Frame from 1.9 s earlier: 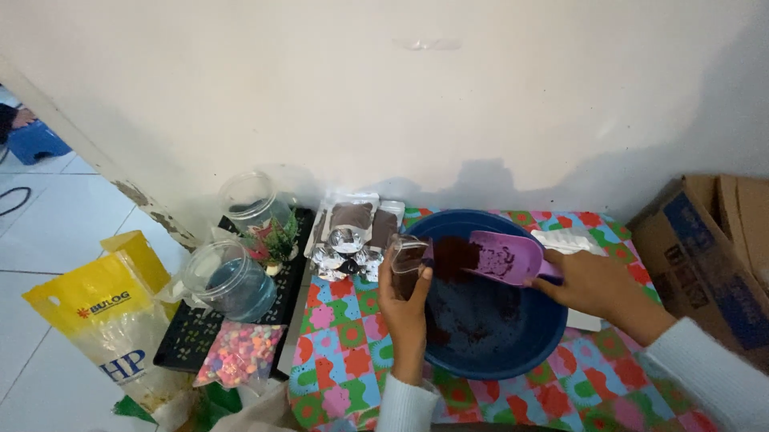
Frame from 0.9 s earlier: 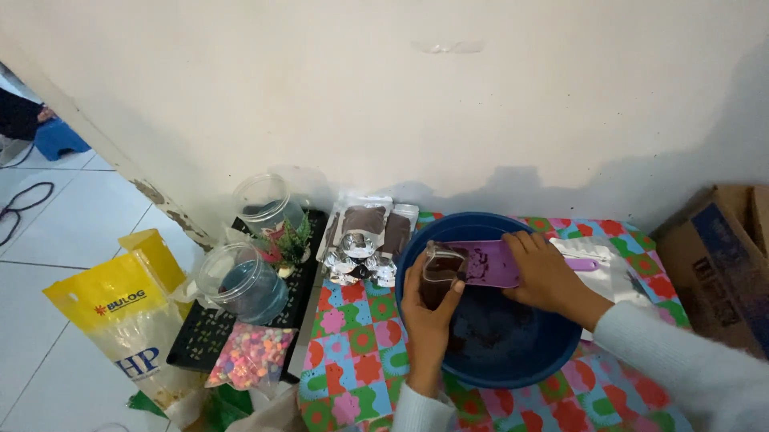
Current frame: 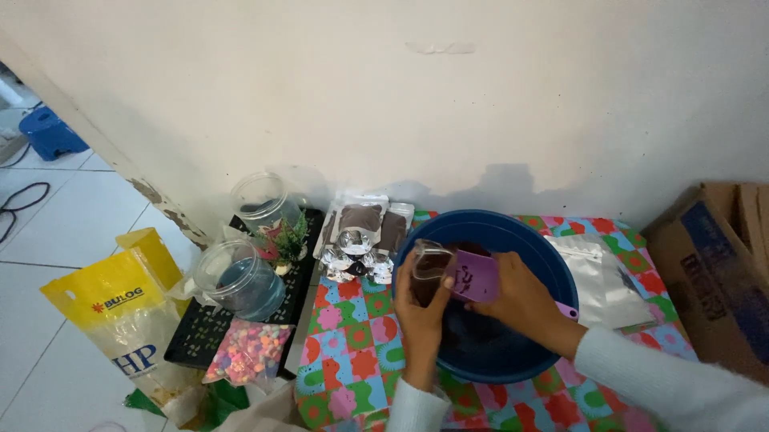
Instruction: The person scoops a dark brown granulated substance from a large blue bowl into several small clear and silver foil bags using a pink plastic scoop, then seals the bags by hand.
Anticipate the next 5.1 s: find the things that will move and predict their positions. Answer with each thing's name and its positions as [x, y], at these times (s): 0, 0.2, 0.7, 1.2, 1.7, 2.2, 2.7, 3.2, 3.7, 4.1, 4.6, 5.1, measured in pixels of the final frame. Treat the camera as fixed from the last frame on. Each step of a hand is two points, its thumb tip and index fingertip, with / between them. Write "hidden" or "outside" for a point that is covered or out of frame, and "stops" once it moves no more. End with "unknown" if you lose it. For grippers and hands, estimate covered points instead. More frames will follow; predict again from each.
pink plastic scoop: [479, 277] [484, 270] [534, 273] [543, 261] [549, 268] [539, 273] [548, 271] [543, 275] [557, 257] [574, 246] [568, 245] [565, 245]
clear-front foil pouch with brown granules: [428, 274] [419, 274] [428, 273] [431, 272] [435, 273] [436, 272] [439, 273] [439, 274] [441, 274] [455, 279] stops
left hand: [448, 279]/[416, 250] [447, 279]/[409, 250] [452, 277]/[412, 251] [459, 278]/[417, 250] [462, 280]/[419, 251] [465, 280]/[419, 250] [468, 282]/[421, 249] [469, 281]/[422, 248] [464, 284]/[422, 250] [484, 295]/[437, 248] stops
right hand: [465, 310]/[485, 256] [476, 301]/[507, 255] [520, 304]/[559, 254] [537, 297]/[576, 250] [547, 304]/[581, 259] [538, 308]/[571, 257] [542, 305]/[580, 256] [540, 306]/[576, 261] [567, 301]/[589, 228] [587, 297]/[607, 209] [582, 293]/[601, 203] [579, 290]/[593, 203]

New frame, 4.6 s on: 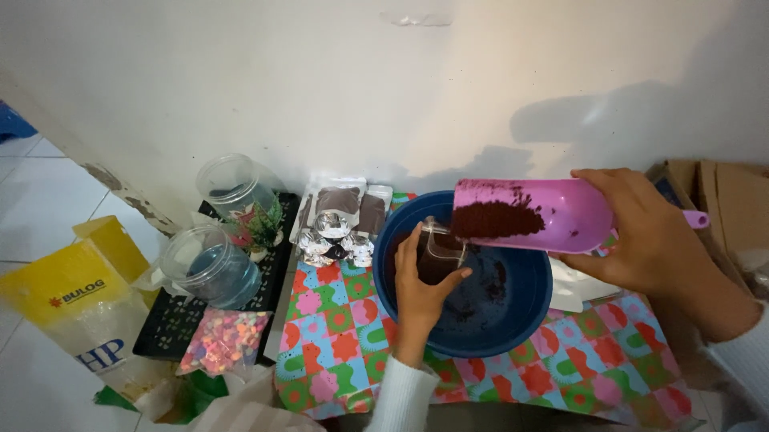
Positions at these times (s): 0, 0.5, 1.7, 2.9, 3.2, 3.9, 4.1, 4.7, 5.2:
pink plastic scoop: [544, 216] [542, 216] [527, 206] [512, 250] [485, 255] [478, 215] [490, 226] [447, 248] [514, 242]
clear-front foil pouch with brown granules: [440, 254] [440, 254] [445, 254] [417, 246] [393, 251] [383, 260] [381, 259] [374, 262] [403, 257]
left hand: [465, 269]/[419, 224] [468, 269]/[420, 222] [470, 271]/[426, 223] [440, 256]/[402, 226] [410, 256]/[375, 226] [402, 266]/[368, 236] [398, 264]/[367, 239] [393, 269]/[363, 245] [428, 266]/[388, 236]
right hand: [557, 262]/[576, 174] [554, 259]/[568, 174] [564, 226]/[538, 166] [528, 286]/[531, 221] [492, 286]/[504, 227] [510, 222]/[481, 189] [498, 249]/[500, 194] [465, 274]/[456, 222] [520, 277]/[534, 217]

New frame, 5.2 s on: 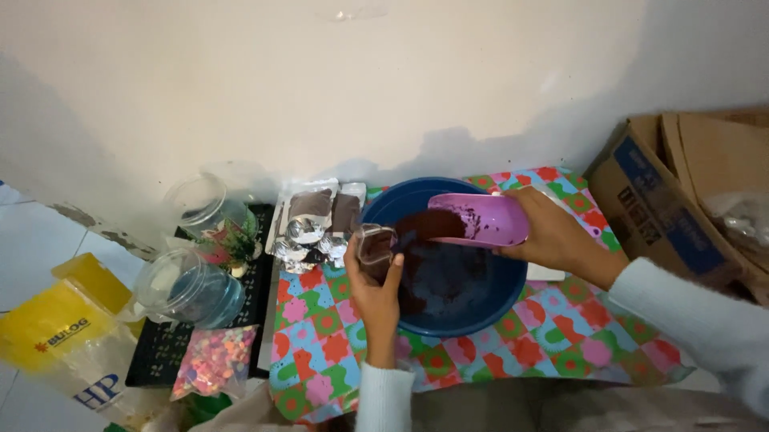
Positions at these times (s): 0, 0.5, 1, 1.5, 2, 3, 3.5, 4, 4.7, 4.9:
pink plastic scoop: [484, 221] [482, 222] [484, 216] [478, 227] [490, 173] [469, 170] [464, 176] [457, 175] [435, 192] [456, 167]
clear-front foil pouch with brown granules: [375, 252] [381, 252] [383, 251] [392, 249] [396, 246] [401, 247] stops
left hand: [400, 257]/[357, 233] [412, 258]/[357, 231] [415, 260]/[356, 224] [417, 259]/[358, 222] [416, 255]/[370, 220] [424, 257]/[375, 221] [429, 259]/[378, 221] [428, 259]/[379, 220] [437, 265]/[378, 224] [432, 262]/[379, 226]
right hand: [494, 254]/[500, 193] [490, 254]/[501, 194] [499, 248]/[509, 191] [489, 257]/[498, 200] [518, 211]/[511, 130] [492, 195]/[463, 126] [497, 189]/[452, 129] [500, 175]/[437, 127] [462, 178]/[397, 175] [500, 180]/[423, 131]

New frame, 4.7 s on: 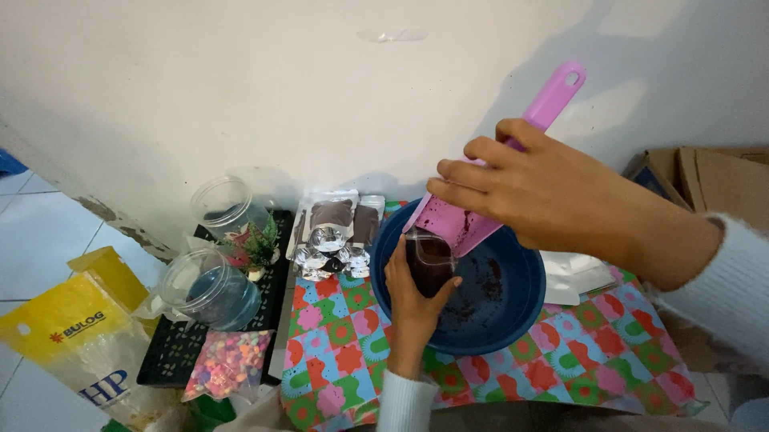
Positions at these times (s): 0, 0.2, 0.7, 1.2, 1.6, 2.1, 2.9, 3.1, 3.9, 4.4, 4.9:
pink plastic scoop: [471, 206] [492, 184] [481, 238] [484, 228] [522, 193] [502, 206] [486, 251] [468, 230] stops
clear-front foil pouch with brown granules: [429, 262] [427, 262] [397, 264] [416, 261] [421, 262] [427, 264] [437, 255] [452, 248] [458, 268] [464, 269] [466, 269]
left hand: [458, 278]/[402, 235] [453, 275]/[402, 237] [422, 270]/[373, 247] [441, 270]/[387, 240] [448, 273]/[392, 236] [455, 278]/[397, 234] [457, 265]/[441, 235] [469, 236]/[445, 217] [434, 225]/[448, 232] [449, 222]/[460, 237] [476, 237]/[470, 238]
right hand: [496, 195]/[433, 188] [531, 199]/[462, 148] [495, 267]/[489, 213] [492, 256]/[490, 199] [534, 227]/[542, 152] [525, 194]/[486, 186] [473, 280]/[468, 219] [452, 287]/[439, 243] [462, 239]/[459, 231] [483, 237]/[479, 235] [474, 235]/[476, 239]

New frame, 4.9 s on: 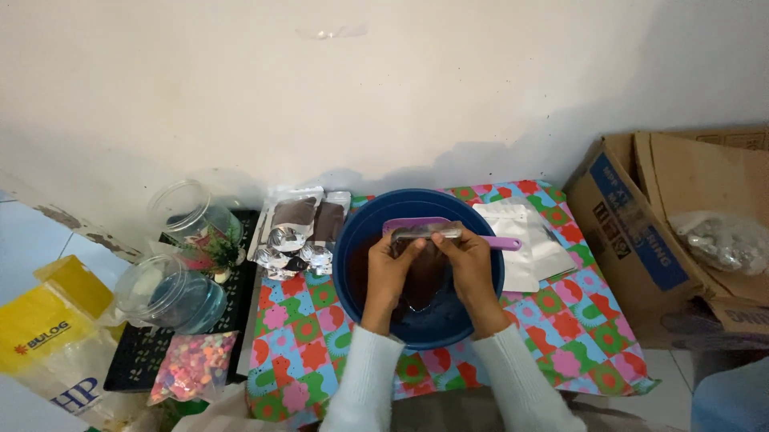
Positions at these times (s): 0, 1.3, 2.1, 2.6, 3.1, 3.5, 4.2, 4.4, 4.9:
clear-front foil pouch with brown granules: [422, 266] [425, 264] [436, 252] [382, 242] [330, 201] [314, 221] [329, 207] stops
left hand: [430, 235]/[426, 236] [401, 219]/[420, 236] [458, 255]/[428, 228] [383, 226]/[369, 237] [308, 210]/[273, 201] [273, 199]/[262, 208] [315, 183]/[301, 171] [362, 200]/[358, 198] [420, 216]/[424, 227]
right hand: [428, 233]/[432, 237] [452, 226]/[439, 230] [466, 214]/[459, 227] [398, 211]/[400, 222] [341, 166]/[374, 174] [327, 185]/[353, 185] [371, 200]/[380, 195] [460, 184]/[461, 176] [498, 249]/[518, 226]

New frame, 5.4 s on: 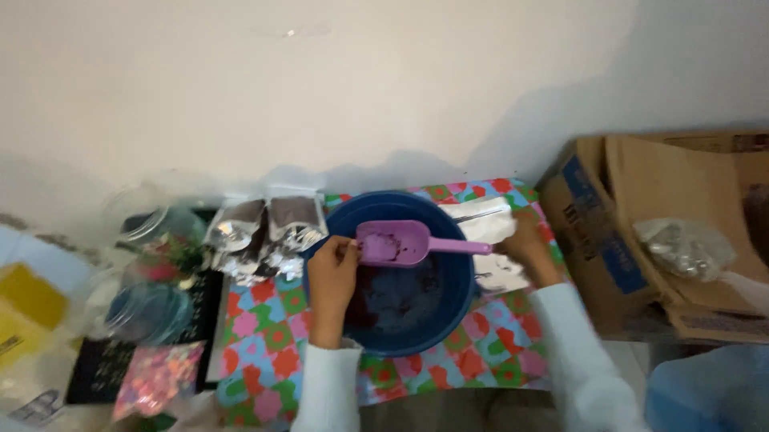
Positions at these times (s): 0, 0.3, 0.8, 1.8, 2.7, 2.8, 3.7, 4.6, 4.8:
pink plastic scoop: [404, 244] [404, 244] [396, 248] [418, 232] [403, 313] [396, 310] [381, 235] [381, 254] [382, 236]
empty silver foil pouch: [487, 238] [499, 249] [456, 240] stops
left hand: [351, 242]/[356, 246] [356, 250]/[359, 251] [320, 285]/[314, 289] [333, 284]/[320, 275] [340, 282]/[338, 287] [339, 280]/[338, 286] [332, 281]/[334, 283] [329, 281]/[328, 276] [330, 280]/[329, 275]
right hand: [485, 250]/[507, 217] [504, 235]/[515, 209] [430, 258]/[428, 242] [449, 246]/[449, 252] [437, 338]/[452, 332] [423, 335]/[440, 335] [437, 261]/[434, 249] [409, 268]/[421, 257] [423, 254]/[429, 242]

